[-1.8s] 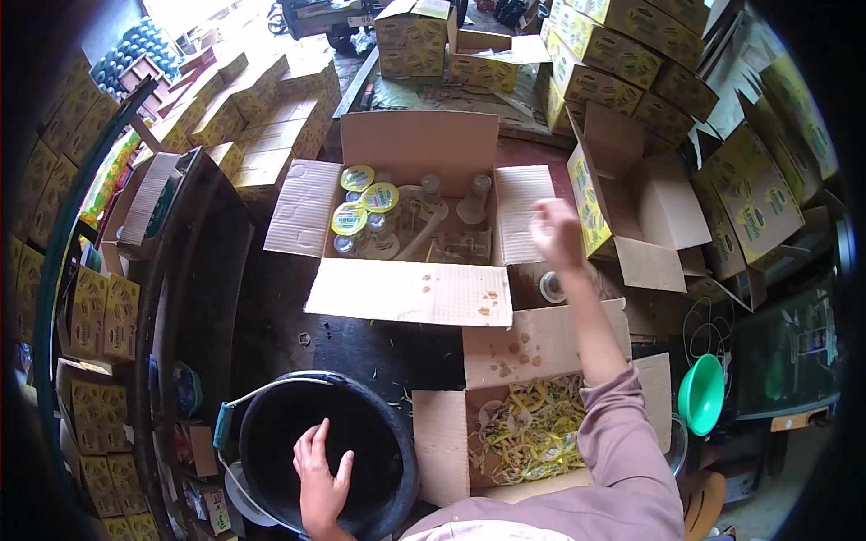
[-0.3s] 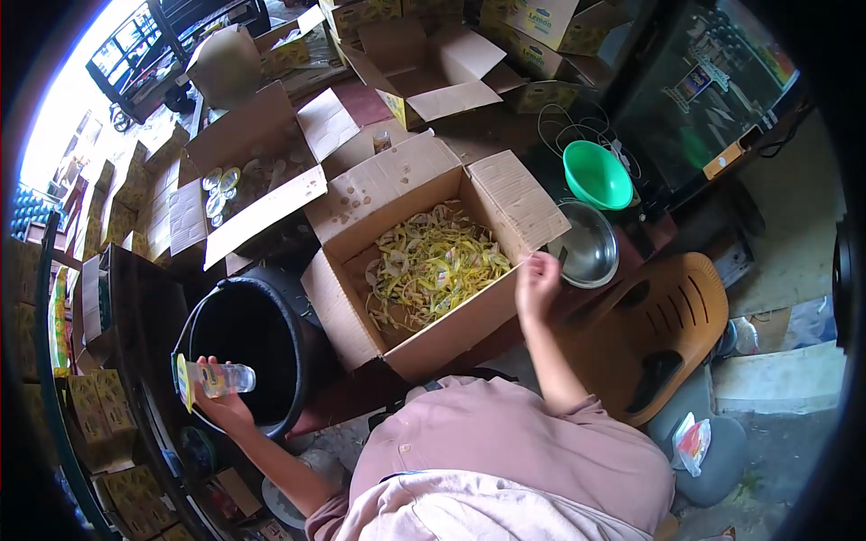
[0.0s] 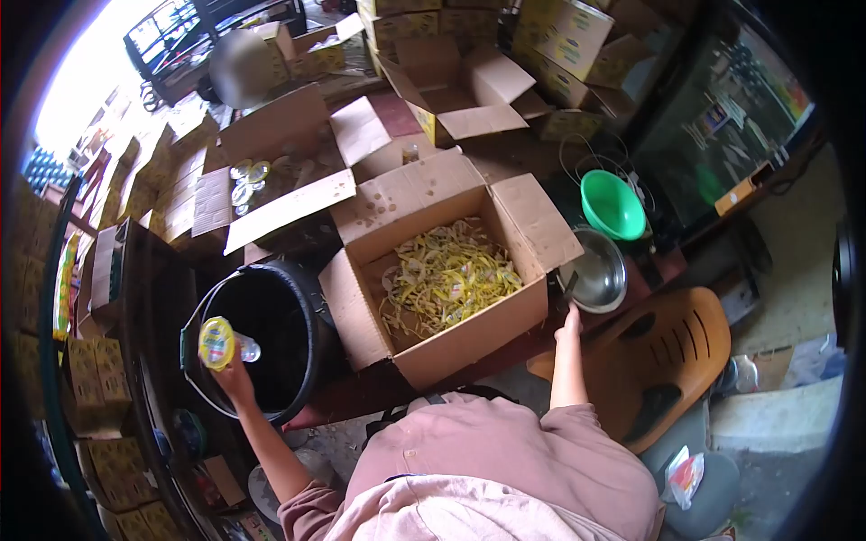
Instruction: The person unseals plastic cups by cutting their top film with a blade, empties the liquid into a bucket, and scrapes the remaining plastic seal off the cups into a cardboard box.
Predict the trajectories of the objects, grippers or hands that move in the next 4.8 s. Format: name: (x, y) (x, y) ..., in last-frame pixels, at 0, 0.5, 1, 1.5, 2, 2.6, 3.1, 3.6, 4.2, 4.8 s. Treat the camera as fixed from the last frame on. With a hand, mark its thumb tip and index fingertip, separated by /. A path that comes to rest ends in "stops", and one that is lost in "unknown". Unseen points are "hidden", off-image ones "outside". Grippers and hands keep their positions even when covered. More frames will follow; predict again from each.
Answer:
clear plastic cup with yellow seal: (223, 345) (225, 338) (244, 347) (242, 349) (245, 347) (251, 343) (256, 348) (260, 347) (264, 345) (273, 354)
metal cutter blade: (570, 288) (568, 284) (247, 322) (233, 343) (238, 347) (243, 335) (254, 333) (256, 338) (265, 334) (334, 308)
left hand: (235, 340)/(211, 334) (250, 339)/(220, 325) (266, 342)/(231, 339) (263, 341)/(221, 342) (267, 341)/(225, 340) (270, 341)/(236, 335) (276, 348)/(247, 331) (284, 354)/(252, 331) (282, 348)/(256, 332) (284, 350)/(258, 334)
right hand: (570, 294)/(568, 309) (578, 283)/(583, 277) (275, 319)/(253, 315) (259, 345)/(234, 342) (263, 340)/(236, 343) (272, 319)/(251, 331) (269, 325)/(252, 343) (279, 318)/(255, 342) (277, 324)/(268, 335) (360, 302)/(343, 299)

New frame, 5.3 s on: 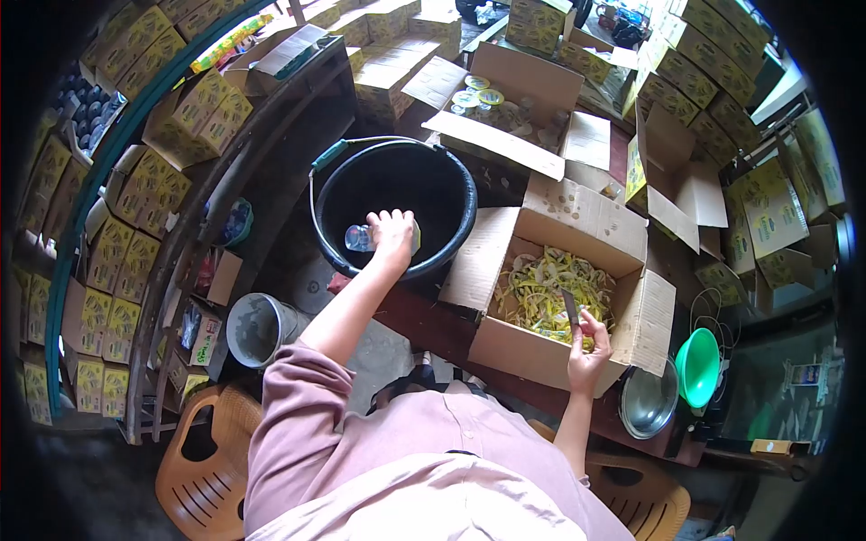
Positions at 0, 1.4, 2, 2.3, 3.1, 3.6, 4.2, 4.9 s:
clear plastic cup with yellow seal: (382, 238) (374, 206) (374, 201) (371, 182) (385, 221) (381, 202) (388, 210) (398, 192)
metal cutter blade: (571, 310) (593, 312) (589, 312) (589, 310) (591, 313) (577, 307) (578, 303) (525, 237)
left hand: (398, 247)/(404, 218) (374, 224)/(382, 204) (372, 217)/(381, 199) (371, 191)/(378, 179) (369, 238)/(381, 207) (366, 225)/(372, 189) (380, 239)/(383, 203) (410, 200)/(404, 180)
right hand: (576, 328)/(583, 314) (596, 330)/(601, 317) (591, 330)/(597, 319) (591, 329)/(597, 318) (593, 331)/(599, 320) (582, 323)/(586, 311) (581, 323)/(587, 310) (520, 259)/(526, 242)

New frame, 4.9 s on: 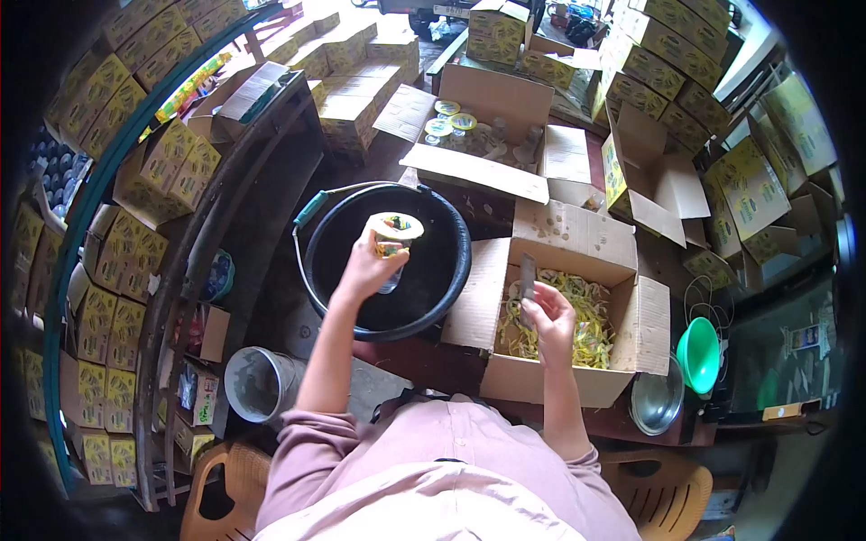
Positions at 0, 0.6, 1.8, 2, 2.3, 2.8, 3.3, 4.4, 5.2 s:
clear plastic cup with yellow seal: (390, 246) (401, 243) (406, 250) (412, 254) (414, 257) (415, 263) (406, 248) (405, 251) (413, 254)
metal cutter blade: (526, 279) (429, 238) (419, 237) (423, 238) (429, 239) (435, 227) (428, 228) (429, 229) (422, 240)
left hand: (404, 253)/(394, 233) (417, 255)/(385, 226) (423, 263)/(406, 231) (427, 270)/(413, 237) (429, 277)/(414, 237) (435, 288)/(422, 243) (428, 263)/(401, 226) (438, 268)/(398, 228) (432, 273)/(413, 232)
right hand: (525, 302)/(529, 283) (453, 245)/(444, 239) (445, 239)/(425, 217) (447, 239)/(426, 215) (454, 241)/(433, 218) (442, 247)/(436, 238) stops

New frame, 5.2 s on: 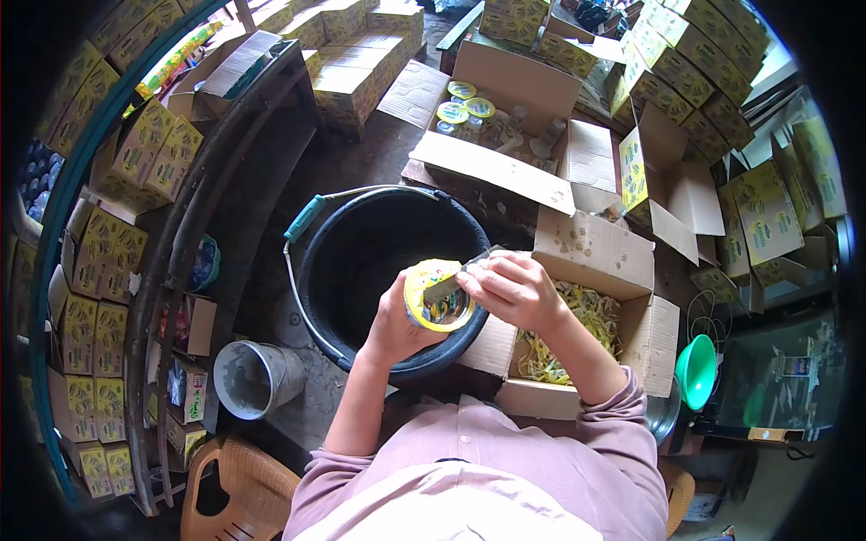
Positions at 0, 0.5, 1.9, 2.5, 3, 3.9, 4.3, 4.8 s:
clear plastic cup with yellow seal: (437, 296) (440, 302) (444, 323) (426, 349) (423, 360) (409, 366) (427, 349) (445, 300)
metal cutter blade: (451, 283) (467, 267) (468, 275) (448, 300) (435, 308) (437, 307) (610, 291) (571, 305)
left hand: (458, 318)/(439, 270) (458, 337)/(447, 274) (449, 357)/(457, 299) (418, 378)/(457, 351) (398, 381)/(444, 378) (374, 375)/(438, 383) (404, 388)/(453, 347) (462, 321)/(442, 275)
right hand: (473, 286)/(466, 279) (474, 287)/(465, 276) (474, 294)/(478, 292) (460, 312)/(457, 305) (439, 330)/(435, 316) (436, 330)/(421, 321) (609, 295)/(609, 281) (584, 322)/(585, 295)

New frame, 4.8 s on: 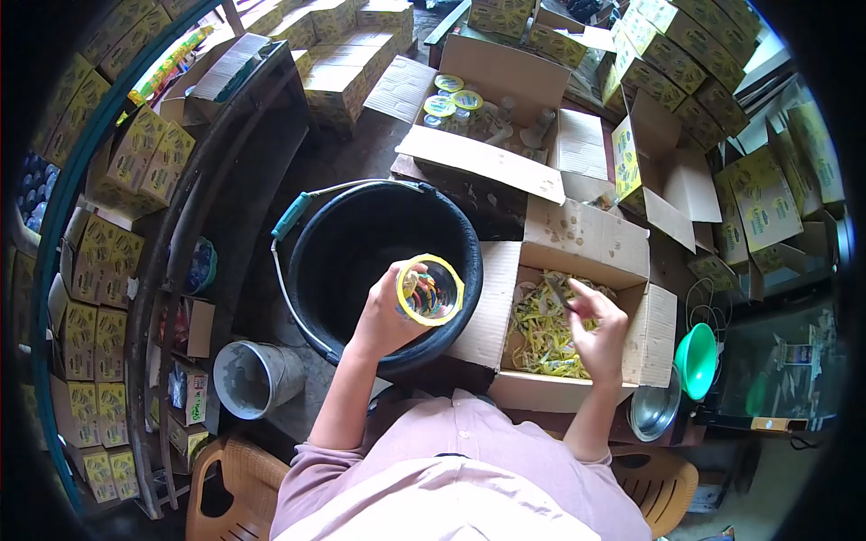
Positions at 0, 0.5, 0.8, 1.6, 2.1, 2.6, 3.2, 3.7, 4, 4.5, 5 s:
clear plastic cup with yellow seal: (428, 291) (429, 293) (432, 295) (432, 292) (422, 278) (408, 279) (407, 267) (409, 268) (413, 271) (397, 268) (403, 276)
metal cutter blade: (559, 293) (424, 282) (426, 280) (432, 277) (588, 272) (568, 271) (429, 289) (424, 281) (429, 265) (449, 262) (442, 255)
left hand: (446, 313)/(424, 267) (442, 312)/(428, 269) (443, 316)/(432, 271) (444, 311)/(429, 267) (427, 309)/(403, 255) (437, 300)/(391, 258) (431, 292)/(383, 253) (434, 293)/(385, 256) (436, 290)/(387, 257) (431, 286)/(372, 256) (443, 301)/(378, 268)
right hand: (573, 311)/(572, 283) (460, 300)/(436, 283) (450, 293)/(429, 280) (470, 285)/(453, 273) (604, 307)/(600, 273) (576, 295)/(575, 271) (464, 309)/(450, 295) (458, 308)/(442, 288) (460, 289)/(447, 270) (452, 284)/(457, 270) (446, 279)/(448, 269)

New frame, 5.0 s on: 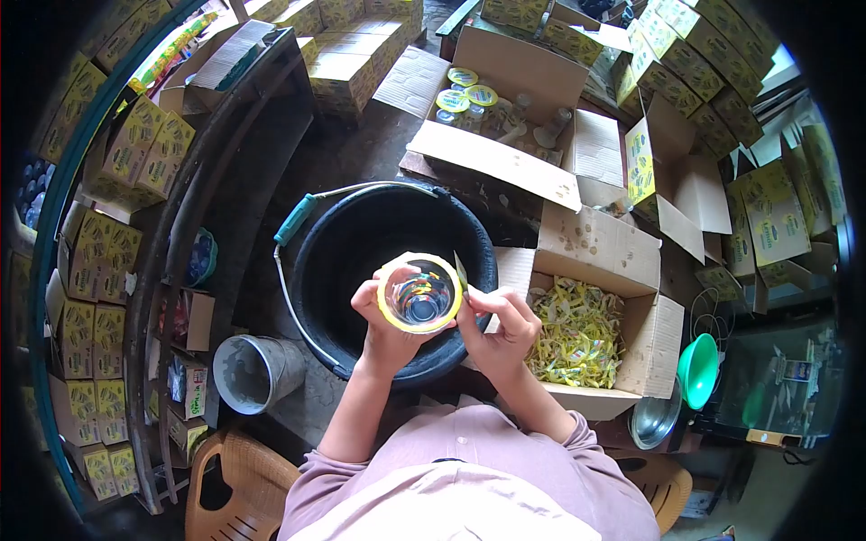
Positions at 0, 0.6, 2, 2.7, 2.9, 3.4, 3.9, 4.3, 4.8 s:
clear plastic cup with yellow seal: (418, 293) (416, 291) (409, 298) (529, 345) (570, 363) (599, 389) (590, 393) (593, 389) (631, 388)
metal cutter blade: (461, 275) (464, 274) (462, 288) (584, 332) (621, 359) (657, 371) (661, 382) (665, 392) (669, 405)
open cardboard box of yellow film scraps: (579, 329) (579, 329) (579, 329) (579, 329) (579, 329) (579, 329) (584, 338) (588, 339) (655, 389)
left hand: (459, 319)/(392, 287) (457, 321)/(390, 282) (437, 323)/(404, 277) (527, 368)/(522, 327) (567, 387)/(570, 345) (595, 416)/(610, 374) (589, 417)/(592, 349) (589, 416)/(597, 346) (629, 415)/(644, 362)
right hand: (463, 300)/(468, 291) (461, 300)/(468, 296) (460, 311)/(468, 305) (575, 358)/(586, 355) (610, 382)/(622, 379) (643, 388)/(650, 387) (531, 365)/(527, 353) (534, 349)/(532, 336) (656, 419)/(665, 422)

